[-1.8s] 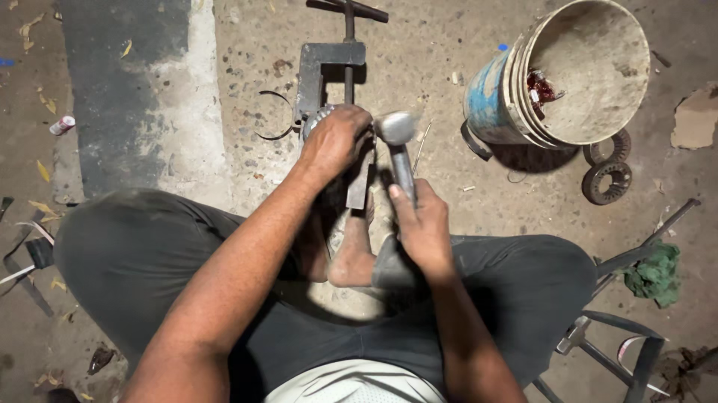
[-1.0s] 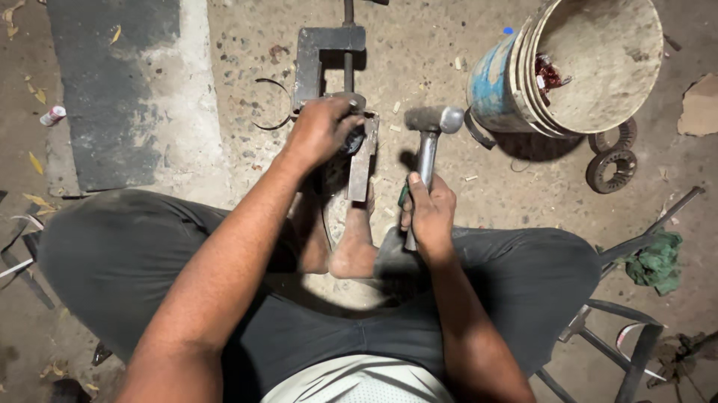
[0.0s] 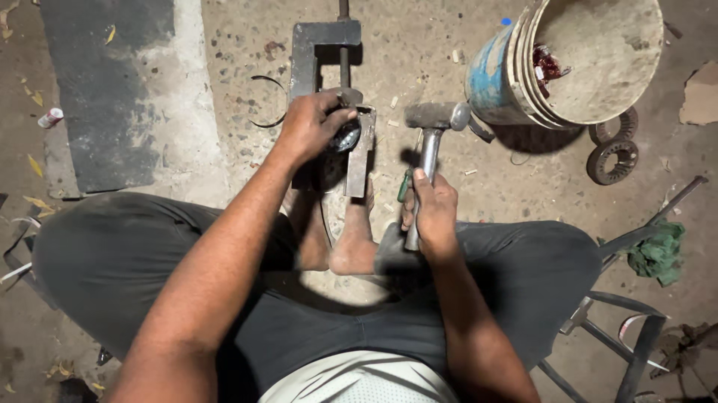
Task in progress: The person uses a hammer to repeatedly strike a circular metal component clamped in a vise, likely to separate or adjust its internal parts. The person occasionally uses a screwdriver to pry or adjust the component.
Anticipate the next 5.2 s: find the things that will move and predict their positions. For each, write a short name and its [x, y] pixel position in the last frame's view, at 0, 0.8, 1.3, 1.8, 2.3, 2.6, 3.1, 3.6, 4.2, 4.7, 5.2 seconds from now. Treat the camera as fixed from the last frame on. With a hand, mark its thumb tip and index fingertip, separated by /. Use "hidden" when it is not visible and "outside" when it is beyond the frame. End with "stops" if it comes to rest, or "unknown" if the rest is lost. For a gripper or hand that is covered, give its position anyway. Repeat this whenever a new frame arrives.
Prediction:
steel hammer with metal handle: [431, 146] [396, 140] [431, 149] [466, 143] [432, 150] [427, 149] [450, 152] [421, 152] [418, 153] [402, 106] [413, 137]
small dark metal punch: hidden hidden hidden hidden [335, 90] [332, 87] [329, 83] [325, 78] [329, 84] [350, 98] [320, 78]
left hand: [352, 115]/[352, 99] [364, 128]/[361, 113] [353, 117]/[345, 110] [362, 135]/[357, 123] [351, 107]/[347, 97] [356, 126]/[350, 113] [360, 140]/[360, 122] [340, 87]/[337, 83] [340, 95]/[331, 91] [349, 107]/[343, 97] [332, 85]/[329, 85]
right hand: [419, 170]/[413, 186] [388, 179]/[391, 192] [421, 174]/[412, 190] [432, 181]/[428, 185] [420, 180]/[413, 192] [418, 178]/[410, 195] [423, 187]/[422, 186] [411, 181]/[406, 198] [407, 181]/[403, 197] [388, 146]/[394, 147] [404, 163]/[399, 177]

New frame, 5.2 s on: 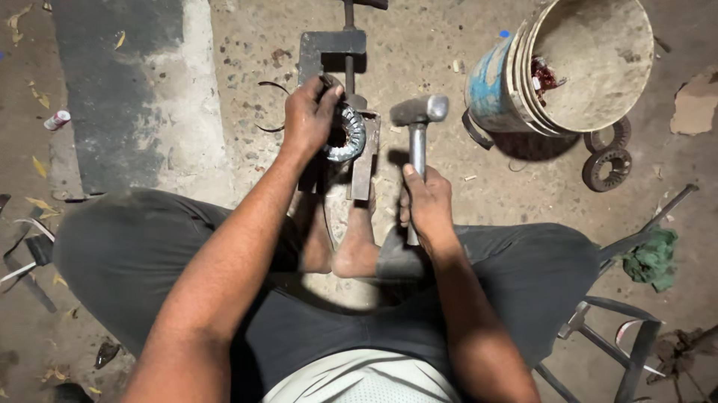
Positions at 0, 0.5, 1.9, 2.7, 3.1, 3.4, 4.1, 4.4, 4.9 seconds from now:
steel hammer with metal handle: [417, 140] [418, 138] [418, 160] [390, 134] [420, 160] [415, 160] [442, 88] [392, 131] [425, 155]
small dark metal punch: [328, 83] [332, 85] [329, 85] [343, 99] [322, 81] [325, 82] [344, 97] [344, 94] [338, 86]
left hand: [339, 89]/[335, 89] [343, 93]/[333, 94] [340, 91]/[336, 95] [349, 103]/[344, 93] [336, 85]/[335, 91] [336, 89]/[332, 93] [352, 102]/[339, 100] [348, 103]/[343, 92] [349, 93]/[339, 96]
right hand: [409, 166]/[404, 179] [409, 166]/[406, 182] [410, 185]/[406, 202] [380, 156]/[389, 178] [413, 181]/[409, 197] [408, 183]/[405, 202] [428, 149]/[428, 159] [385, 160]/[391, 172] [416, 181]/[411, 197]

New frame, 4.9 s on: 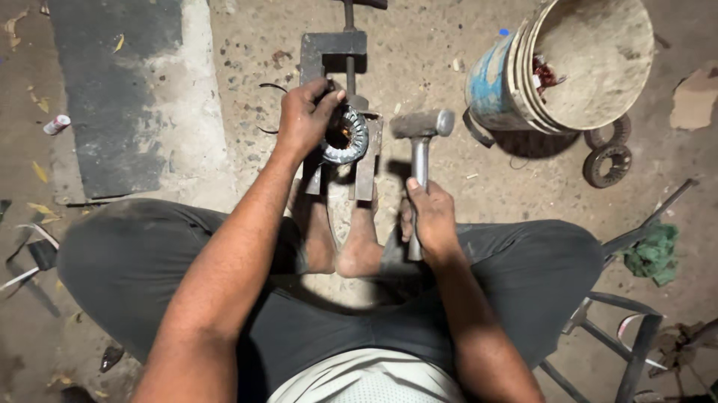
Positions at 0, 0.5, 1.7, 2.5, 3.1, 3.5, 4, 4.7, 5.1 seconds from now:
steel hammer with metal handle: [420, 154] [427, 154] [407, 168] [420, 145] [407, 156] [416, 155] [426, 138] [425, 152] [425, 151]
small dark metal punch: [331, 86] [332, 89] [327, 87] [355, 106] [347, 95] [354, 98] [364, 108] [351, 86] [360, 106]
left hand: [341, 94]/[332, 97] [343, 101]/[337, 97] [338, 94]/[336, 93] [359, 115]/[354, 104] [358, 104]/[349, 87] [361, 111]/[354, 103] [364, 120]/[364, 101] [361, 102]/[360, 96] [368, 122]/[363, 109]
right hand: [411, 181]/[407, 197] [419, 179]/[412, 196] [400, 195]/[398, 213] [412, 179]/[408, 192] [400, 184]/[396, 199] [408, 183]/[403, 199] [417, 177]/[413, 187] [419, 182]/[411, 199] [418, 179]/[412, 195]

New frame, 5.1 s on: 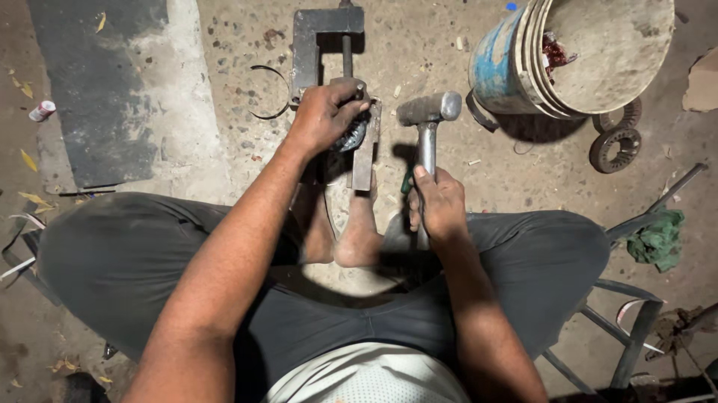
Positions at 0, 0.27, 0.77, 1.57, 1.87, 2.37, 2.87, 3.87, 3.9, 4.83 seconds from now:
steel hammer with metal handle: [426, 139] [444, 121] [424, 143] [429, 139] [440, 122] [423, 151] [423, 164] [399, 182] [399, 181] [385, 182]
small dark metal punch: [359, 91] [366, 100] [364, 102] [369, 106] [370, 106] [365, 103] hidden hidden hidden hidden
small piece of copper winding: hidden hidden hidden hidden hidden [228, 181] [228, 181] [170, 116] [170, 116] hidden
left hand: [368, 108]/[362, 94] [367, 112]/[368, 92] [367, 113]/[359, 101] [369, 120]/[365, 102] [367, 121]/[371, 100] [369, 113]/[369, 102] [282, 42]/[289, 53] [183, 119]/[178, 115] [184, 118]/[180, 114] outside
right hand: [419, 168]/[412, 184] [430, 167]/[424, 174] [417, 178]/[413, 195] [419, 174]/[413, 188] [427, 172]/[424, 180] [417, 183]/[410, 198] [415, 168]/[411, 180] [416, 180]/[404, 177] [415, 182]/[404, 179] [384, 179]/[385, 177]

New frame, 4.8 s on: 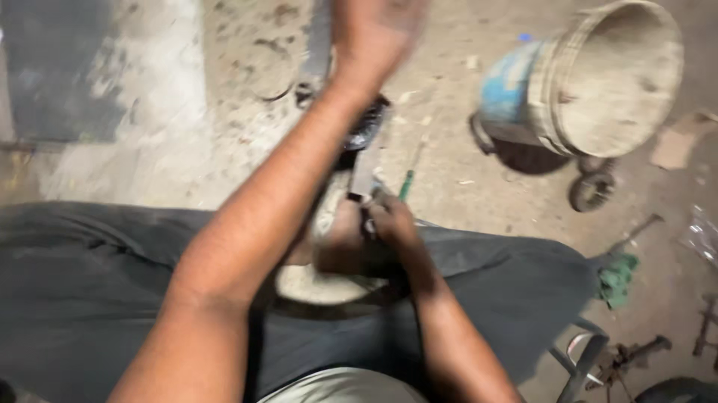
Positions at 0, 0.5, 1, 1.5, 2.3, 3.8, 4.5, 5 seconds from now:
steel hammer with metal handle: [371, 207] [366, 206] [361, 205] [361, 201] [379, 222] [445, 210] [441, 192] [422, 199]
small dark metal punch: hidden hidden hidden hidden hidden [381, 158] [365, 145] [379, 163]
left hand: [430, 3]/[415, 2] [497, 146]/[498, 133] [311, 159]/[326, 145] [317, 155]/[324, 146] [346, 165]/[344, 161] [378, 169]/[381, 156] [371, 154]/[366, 142] [377, 171]/[380, 157]
right hand: [371, 205]/[371, 202] [366, 198]/[365, 196] [360, 208]/[357, 211] [362, 200]/[362, 198] [376, 216]/[376, 225] [426, 229]/[424, 233] [427, 212]/[421, 218] [411, 221]/[409, 223]

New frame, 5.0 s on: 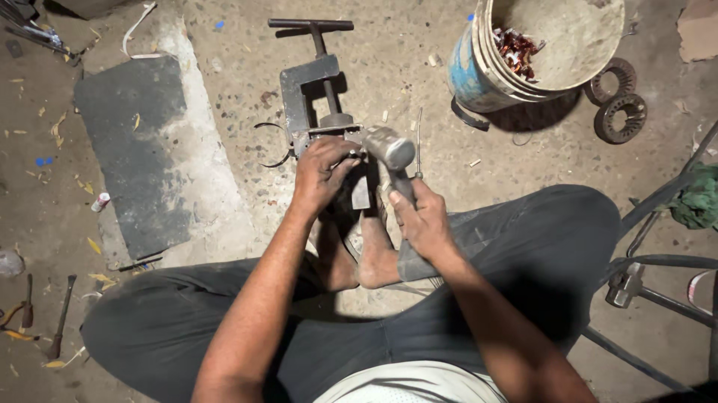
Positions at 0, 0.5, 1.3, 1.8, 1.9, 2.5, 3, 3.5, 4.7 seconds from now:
small dark metal punch: [353, 154] [357, 158] [355, 155] [352, 154] [346, 155] [323, 135] [335, 147] [351, 161] [357, 164]
left hand: [354, 162]/[352, 149] [356, 168]/[354, 156] [353, 164]/[352, 151] [352, 165]/[350, 154] [350, 160]/[348, 149] [338, 137]/[331, 134] [346, 154]/[338, 149] [353, 171]/[351, 159] [359, 169]/[355, 158]
right hand: [391, 194]/[395, 197] [401, 206]/[397, 208] [388, 198]/[390, 204] [391, 194]/[392, 203] [399, 191]/[398, 202] [398, 188]/[399, 205] [398, 188]/[399, 205] [395, 195]/[397, 200] [396, 194]/[398, 202]

